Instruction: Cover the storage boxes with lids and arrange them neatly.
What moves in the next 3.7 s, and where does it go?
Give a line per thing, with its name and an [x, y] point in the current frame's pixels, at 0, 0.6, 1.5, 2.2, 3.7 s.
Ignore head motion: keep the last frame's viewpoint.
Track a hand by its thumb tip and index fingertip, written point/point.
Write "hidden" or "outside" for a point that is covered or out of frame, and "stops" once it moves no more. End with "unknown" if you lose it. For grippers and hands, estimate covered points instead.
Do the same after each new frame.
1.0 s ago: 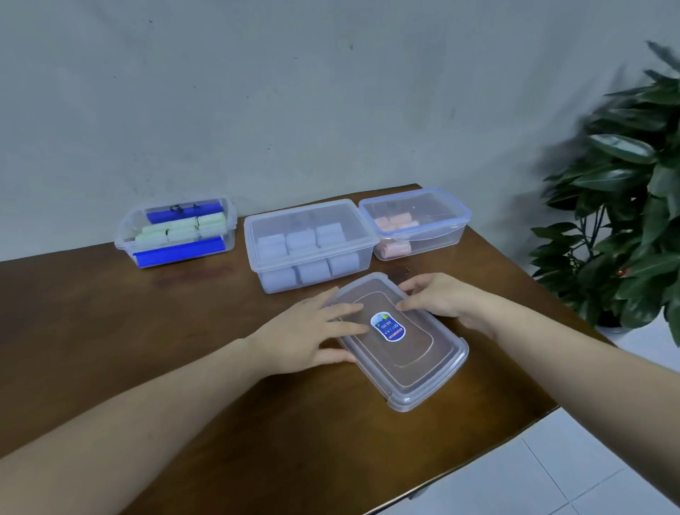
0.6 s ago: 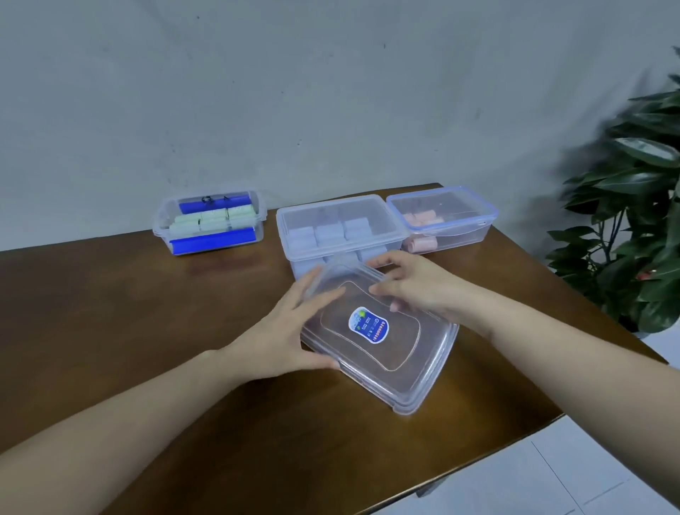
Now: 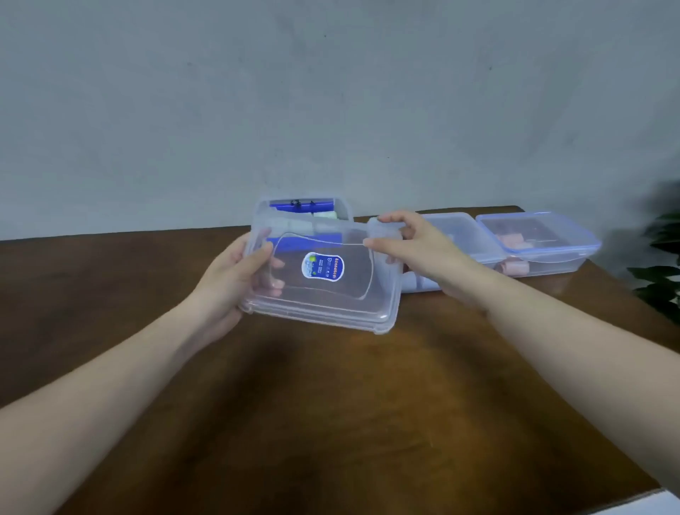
clear plastic lid with blue label: [323, 271] [302, 207] [287, 263] [292, 261] [308, 254]
clear box with blue latches and green rolls: [304, 225] [304, 225] [292, 286] [296, 285] [312, 272]
left hand: [272, 245]/[278, 236] [260, 196]/[249, 185] [241, 247]/[235, 245] [244, 250]/[245, 231] [311, 284]/[327, 262]
right hand: [364, 240]/[377, 221] [347, 199]/[352, 187] [334, 244]/[333, 229] [337, 245]/[335, 234] [299, 231]/[306, 229]

